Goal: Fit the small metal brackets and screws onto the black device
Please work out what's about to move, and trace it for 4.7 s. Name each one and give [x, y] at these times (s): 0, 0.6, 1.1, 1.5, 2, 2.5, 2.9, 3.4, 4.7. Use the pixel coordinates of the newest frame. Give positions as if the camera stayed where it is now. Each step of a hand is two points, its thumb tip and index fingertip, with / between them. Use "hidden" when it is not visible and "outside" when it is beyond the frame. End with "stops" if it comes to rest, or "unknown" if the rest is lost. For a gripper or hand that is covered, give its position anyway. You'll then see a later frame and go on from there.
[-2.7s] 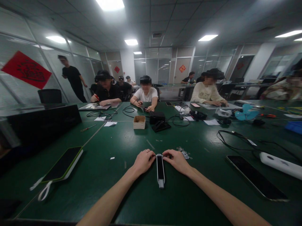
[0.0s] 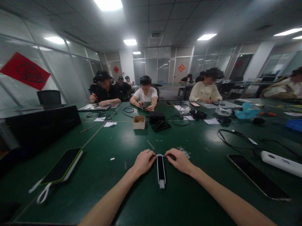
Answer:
right hand: [168, 156]/[165, 157] [168, 155]/[165, 156] [167, 156]/[164, 154] [167, 157]/[164, 156] [166, 157]/[164, 155] [168, 156]/[165, 153] [188, 146]/[186, 145] [184, 148]/[182, 149] [174, 152]/[172, 153]

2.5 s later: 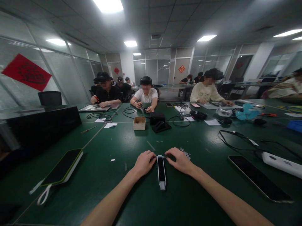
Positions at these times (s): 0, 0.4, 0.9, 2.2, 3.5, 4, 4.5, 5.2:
right hand: [168, 158]/[165, 155] [189, 147]/[186, 146] [185, 149]/[182, 150] [174, 154]/[172, 154] [168, 159]/[165, 159] [167, 159]/[165, 159] [168, 158]/[165, 158] [170, 155]/[167, 154]

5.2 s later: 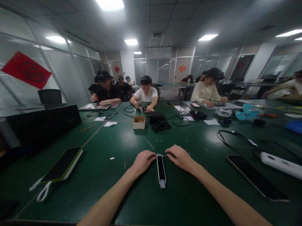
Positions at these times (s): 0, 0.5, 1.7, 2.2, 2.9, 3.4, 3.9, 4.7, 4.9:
left hand: [155, 156]/[157, 156] [155, 157]/[157, 156] [155, 157]/[157, 156] [155, 157]/[157, 156] [156, 157]/[157, 156] [155, 157]/[157, 156] [155, 158]/[157, 152] [160, 160]/[161, 158] [160, 161]/[162, 158]
right hand: [169, 154]/[166, 153] [184, 145]/[180, 144] [180, 148]/[178, 149] [180, 148]/[177, 149] [180, 147]/[180, 149] [179, 147]/[178, 149] [165, 156]/[164, 157] [163, 159]/[161, 158] [163, 159]/[162, 158]

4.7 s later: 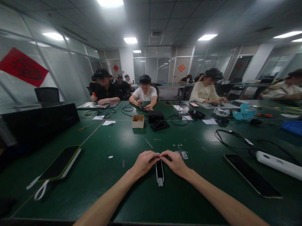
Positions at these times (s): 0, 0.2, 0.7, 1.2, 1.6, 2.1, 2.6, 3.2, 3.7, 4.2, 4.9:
left hand: [158, 159]/[160, 157] [159, 160]/[161, 157] [149, 155]/[151, 154] [151, 156]/[152, 156] [153, 156]/[154, 156] [152, 156]/[154, 155] [152, 156]/[154, 155] [152, 157]/[154, 155] [151, 156]/[154, 155] [153, 156]/[154, 155] [152, 155]/[152, 149]
right hand: [162, 158]/[159, 157] [161, 158]/[160, 157] [166, 154]/[164, 154] [165, 156]/[164, 156] [165, 156]/[163, 156] [175, 148]/[172, 147] [188, 148]/[185, 149] [187, 154]/[188, 155] [188, 154]/[190, 155] [175, 151]/[174, 151] [168, 156]/[165, 155]

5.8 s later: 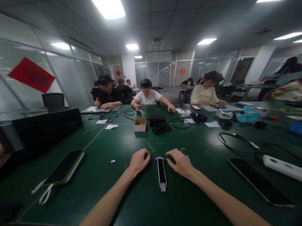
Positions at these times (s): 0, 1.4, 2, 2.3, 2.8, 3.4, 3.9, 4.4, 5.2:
left hand: [149, 155]/[149, 156] [153, 160]/[155, 159] [154, 161]/[156, 158] [154, 161]/[156, 158] [154, 161]/[156, 158] [154, 162]/[156, 158] [155, 158]/[156, 153] [161, 162]/[162, 161] [161, 163]/[165, 159]
right hand: [168, 159]/[165, 156] [168, 160]/[165, 160] [183, 147]/[180, 147] [187, 150]/[185, 149] [182, 153]/[182, 155] [183, 149]/[183, 151] [168, 159]/[166, 159] [163, 159]/[163, 160] [163, 160]/[165, 160]

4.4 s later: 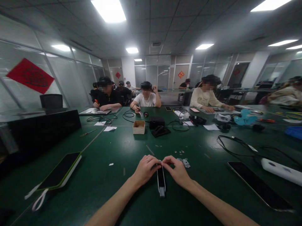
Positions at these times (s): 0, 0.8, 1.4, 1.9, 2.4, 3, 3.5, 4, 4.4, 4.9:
left hand: [160, 165]/[161, 164] [160, 166]/[164, 162] [151, 163]/[152, 162] [152, 163]/[153, 163] stops

